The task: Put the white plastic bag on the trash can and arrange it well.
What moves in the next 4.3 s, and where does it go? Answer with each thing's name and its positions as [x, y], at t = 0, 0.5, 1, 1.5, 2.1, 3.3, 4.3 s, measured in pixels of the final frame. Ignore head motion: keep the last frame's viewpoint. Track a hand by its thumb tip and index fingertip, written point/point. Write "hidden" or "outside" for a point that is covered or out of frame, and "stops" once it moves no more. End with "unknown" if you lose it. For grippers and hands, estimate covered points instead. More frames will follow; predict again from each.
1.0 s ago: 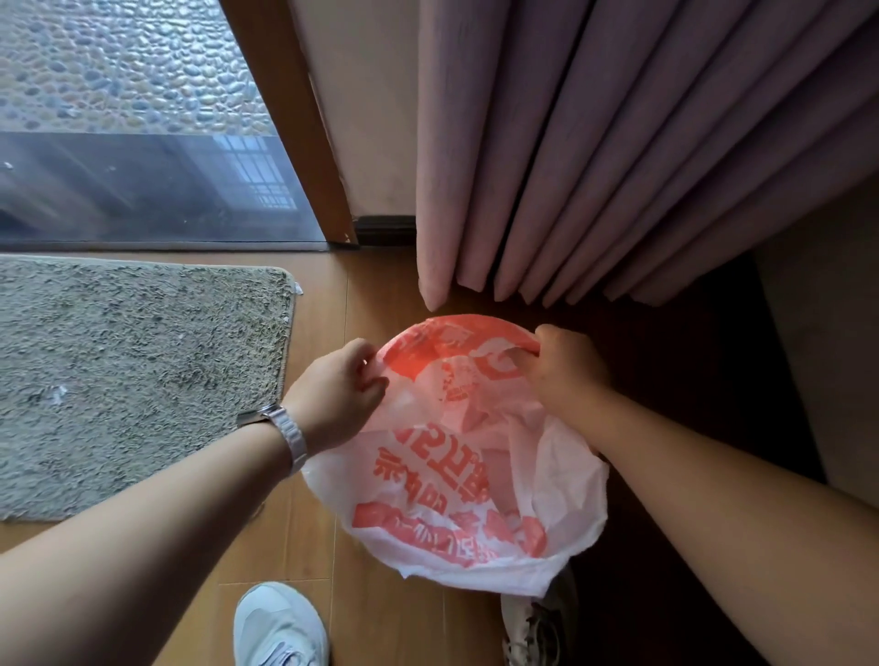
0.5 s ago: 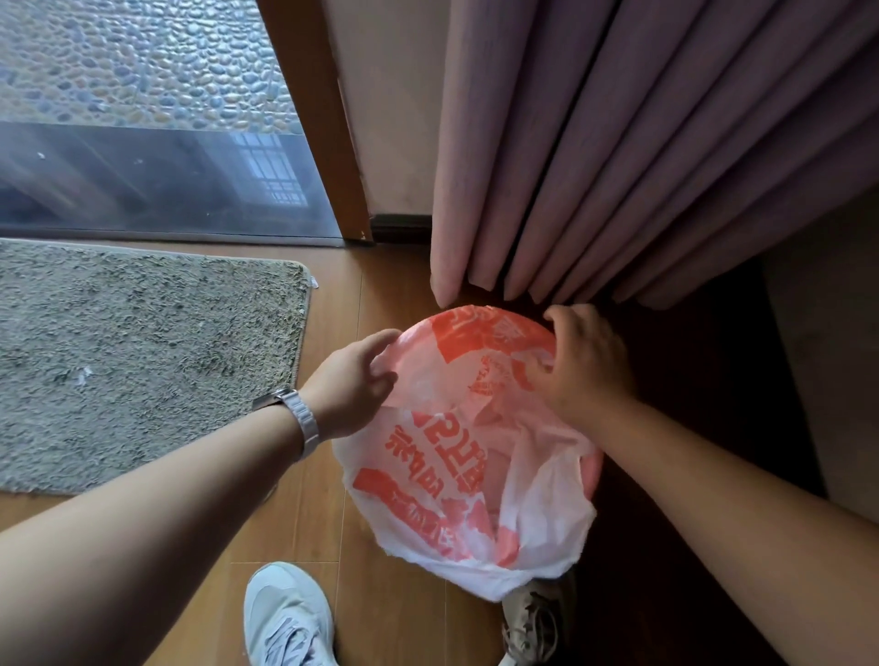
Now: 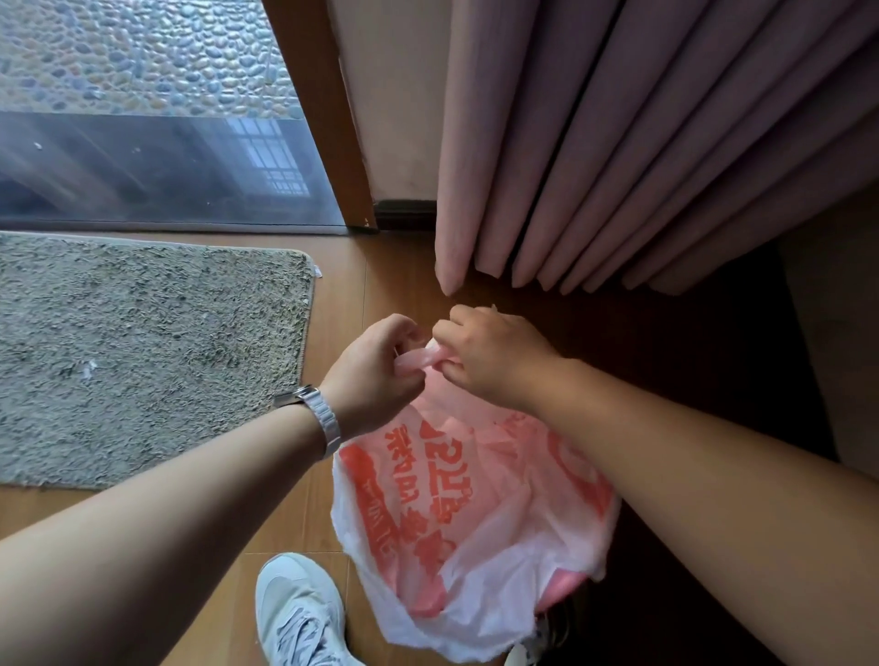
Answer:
white plastic bag with red print: [470, 501] [494, 483] [505, 457] [484, 485] [505, 476] [498, 491] [496, 503]
round pink trash can: [477, 488] [501, 483] [514, 454] [502, 482] [519, 478] [514, 485] [503, 505]
left hand: [419, 370]/[420, 342] [430, 392]/[426, 367] [431, 386]/[409, 377] [436, 377]/[432, 364] [422, 387]/[429, 377] [410, 389]/[384, 391] [386, 365]/[375, 370]
right hand: [436, 356]/[447, 347] [505, 359]/[534, 364] [554, 344]/[579, 366] [457, 381]/[452, 343] [508, 355]/[545, 358] [431, 401]/[429, 379] [455, 383]/[496, 380]

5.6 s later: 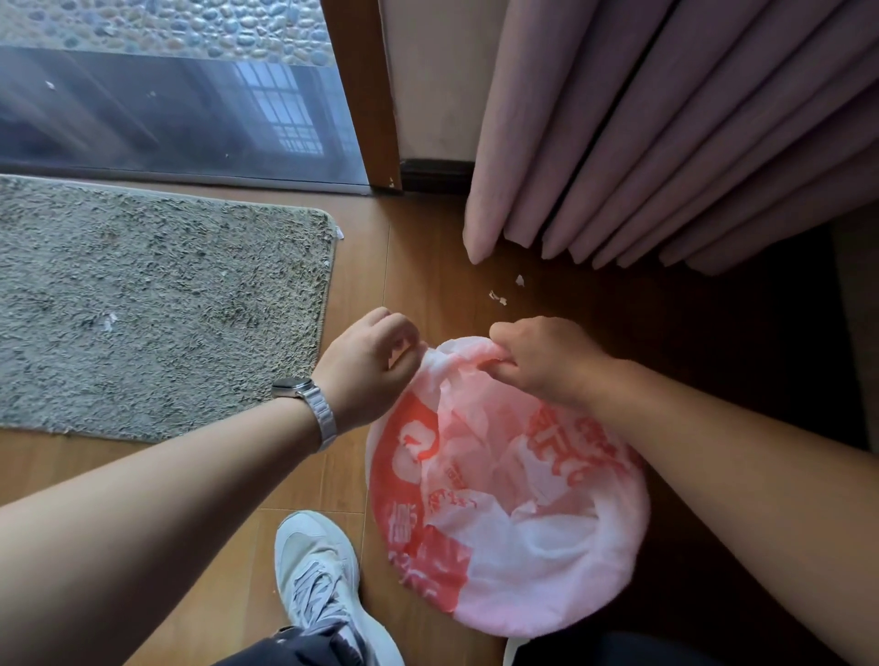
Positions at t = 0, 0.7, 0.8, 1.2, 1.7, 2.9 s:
white plastic bag with red print: [505, 486] [500, 485] [499, 483] [493, 425] [493, 427] [571, 396]
round pink trash can: [505, 489] [500, 487] [499, 485] [493, 428] [493, 430] [571, 399]
left hand: [423, 344]/[412, 348] [456, 356]/[457, 339] [451, 358]/[454, 338] [413, 334]/[413, 310] [428, 319]/[415, 321] [517, 287]/[520, 235]
right hand: [477, 359]/[516, 355] [462, 356]/[466, 335] [459, 344]/[477, 337] [521, 307]/[556, 322] [499, 325]/[509, 279] [574, 275]/[575, 235]

